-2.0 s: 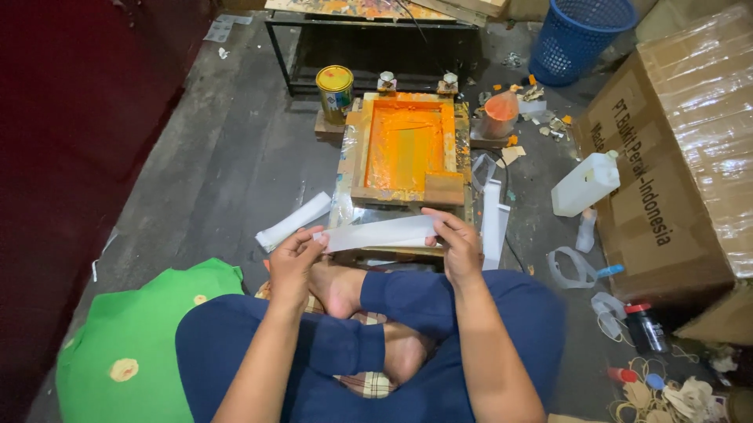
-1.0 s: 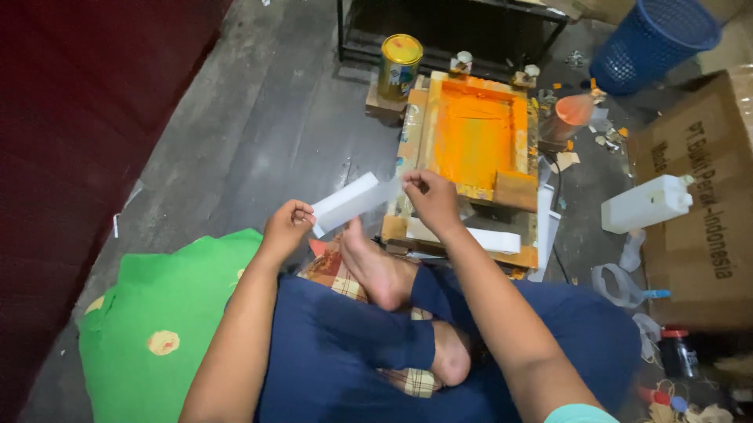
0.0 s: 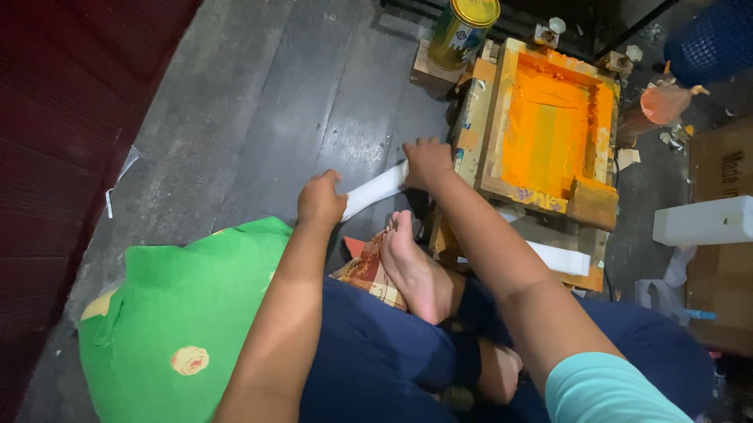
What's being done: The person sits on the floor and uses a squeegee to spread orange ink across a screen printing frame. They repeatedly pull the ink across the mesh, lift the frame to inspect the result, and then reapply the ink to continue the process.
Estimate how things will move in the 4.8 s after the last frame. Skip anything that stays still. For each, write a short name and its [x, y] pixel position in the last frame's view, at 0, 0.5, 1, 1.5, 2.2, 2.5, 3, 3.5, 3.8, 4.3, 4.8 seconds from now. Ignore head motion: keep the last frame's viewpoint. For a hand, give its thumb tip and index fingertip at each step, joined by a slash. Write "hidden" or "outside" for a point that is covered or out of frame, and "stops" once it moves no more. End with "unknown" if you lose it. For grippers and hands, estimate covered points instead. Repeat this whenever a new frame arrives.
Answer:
translucent plastic strip: hidden hidden hidden hidden hidden hidden hidden hidden [535, 258] [537, 260] [581, 245]
left hand: [340, 194]/[339, 181] [351, 215]/[348, 194] [350, 210]/[348, 196] [378, 192]/[352, 155] [437, 238]/[427, 200] [499, 282]/[506, 247] [498, 266]/[501, 249] [498, 263]/[501, 251] [499, 264]/[506, 257] [497, 268]/[507, 262] [527, 243]/[539, 236]
right hand: [407, 179]/[405, 149] [408, 183]/[399, 158] [411, 177]/[399, 156] [402, 174]/[393, 152] [554, 255]/[561, 223] [587, 284]/[587, 253] [569, 280]/[562, 261] [573, 279]/[565, 253] [573, 281]/[566, 256] [579, 283]/[569, 258] [628, 270]/[621, 250]

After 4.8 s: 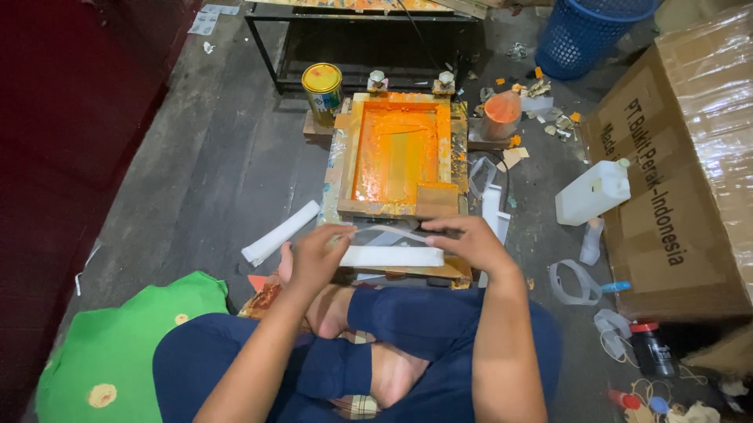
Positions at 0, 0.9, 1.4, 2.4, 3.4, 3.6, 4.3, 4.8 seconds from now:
translucent plastic strip: [388, 230] [403, 206] [402, 210] [428, 234] [420, 226] [411, 223] [401, 218] [399, 218]
left hand: [348, 239]/[355, 231] [342, 216]/[342, 204] [341, 215]/[334, 205] [388, 238]/[381, 226] [360, 223]/[353, 213] [348, 218]/[341, 209] [337, 218]/[328, 205] [335, 220]/[325, 206]
right hand: [425, 241]/[423, 227] [463, 210]/[467, 204] [460, 214]/[454, 207] [392, 233]/[388, 221] [422, 221]/[414, 211] [426, 218]/[419, 207] [444, 216]/[440, 203] [456, 215]/[453, 203]

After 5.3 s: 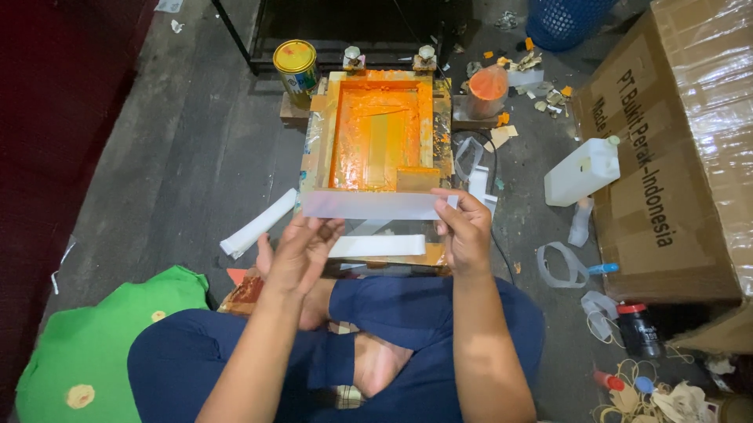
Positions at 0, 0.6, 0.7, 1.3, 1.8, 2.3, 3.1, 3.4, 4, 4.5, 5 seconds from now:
translucent plastic strip: [376, 206] [374, 213] [371, 219] [370, 219] [381, 214] [386, 211] [398, 195] [398, 201] [375, 202] [363, 176] [379, 189]
left hand: [316, 223]/[322, 204] [377, 216]/[389, 188] [388, 219]/[400, 192] [376, 217]/[390, 197] [348, 216]/[358, 200] [339, 217]/[354, 199] [346, 224]/[353, 211] [376, 228]/[388, 223] [359, 214]/[357, 212] [348, 183]/[349, 182] [369, 181]/[367, 171]
right hand: [438, 203]/[436, 190] [426, 207]/[437, 202] [421, 210]/[436, 206] [430, 204]/[444, 205] [446, 199]/[460, 203] [449, 196]/[463, 199] [443, 193]/[454, 197] [431, 198]/[443, 201] [421, 207]/[436, 203] [400, 223]/[410, 207] [367, 245]/[375, 193]

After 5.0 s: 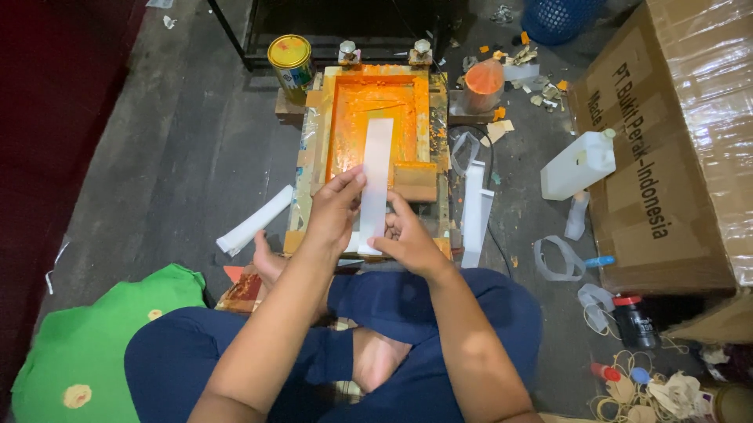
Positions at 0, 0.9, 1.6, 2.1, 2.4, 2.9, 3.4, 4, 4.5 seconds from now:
translucent plastic strip: [375, 184] [344, 227] [347, 250] [371, 186] [381, 178] [377, 171] [372, 174] [368, 182] hidden
wooden squeegee: [415, 181] [415, 181] [417, 150] [419, 116] [420, 115] [421, 117] [420, 118] [416, 138] [407, 179]
wooden screen printing frame with orange ink: [374, 132] [369, 134] [365, 115] [365, 95] [364, 94] [365, 96] [366, 97] [368, 109] [370, 129]
left hand: [365, 177]/[363, 167] [333, 232]/[332, 216] [336, 255]/[339, 239] [360, 194]/[356, 186] [385, 230]/[386, 214] [386, 218]/[374, 199] [385, 221]/[374, 201] [367, 218]/[365, 200] [327, 214]/[319, 190]
right hand: [364, 241]/[371, 189] [400, 201]/[392, 171] [403, 175]/[404, 156] [401, 144]/[409, 115] [401, 144]/[409, 115] [402, 147]/[409, 118] [400, 147]/[410, 120] [400, 169]/[412, 130] [403, 201]/[396, 163]

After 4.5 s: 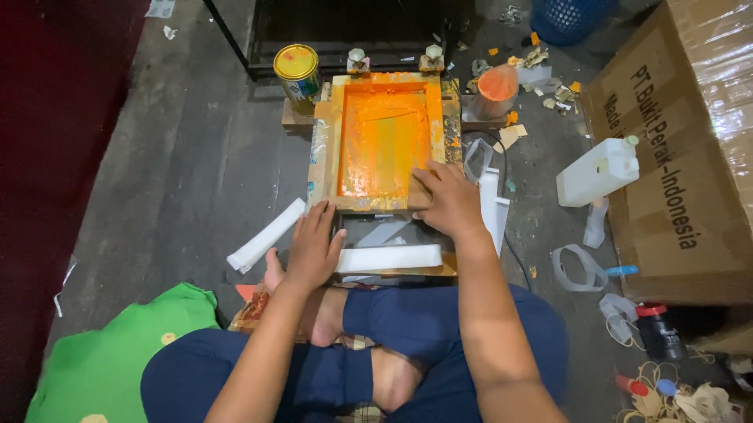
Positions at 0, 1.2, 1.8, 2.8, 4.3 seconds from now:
wooden squeegee: [424, 190] [393, 153] [390, 180] [387, 158] [384, 179]
left hand: [343, 230]/[334, 204] [356, 221]/[338, 156] [352, 214]/[339, 193] [349, 211]/[341, 164] [349, 211]/[339, 178]
right hand: [419, 213]/[412, 174] [397, 164]/[384, 145] [399, 185]/[402, 190] [395, 169]/[383, 150] [395, 188]/[380, 170]

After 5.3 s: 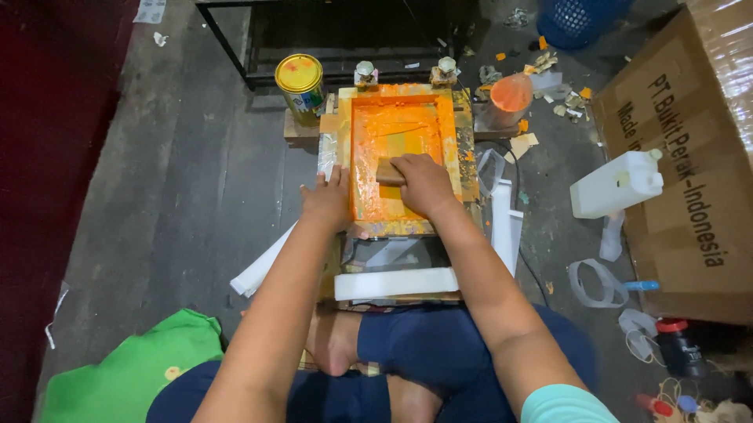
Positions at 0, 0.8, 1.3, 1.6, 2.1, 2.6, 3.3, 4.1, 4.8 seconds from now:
wooden squeegee: [397, 172] [398, 198] [398, 161] [395, 177] [394, 214] [400, 179] [393, 192] [400, 181] [396, 197]
left hand: [364, 236]/[346, 172] [362, 232]/[346, 197] [367, 241]/[347, 173] [353, 231]/[349, 181] [359, 232]/[348, 205] [363, 240]/[348, 183] [359, 233]/[348, 195] [357, 237]/[346, 187] [344, 226]/[348, 191]
right hand: [406, 183]/[392, 163] [412, 205]/[395, 196] [411, 172]/[398, 156] [407, 189]/[391, 172] [409, 221]/[404, 226] [413, 183]/[398, 177] [405, 205]/[391, 184] [413, 187]/[400, 180] [407, 205]/[396, 189]

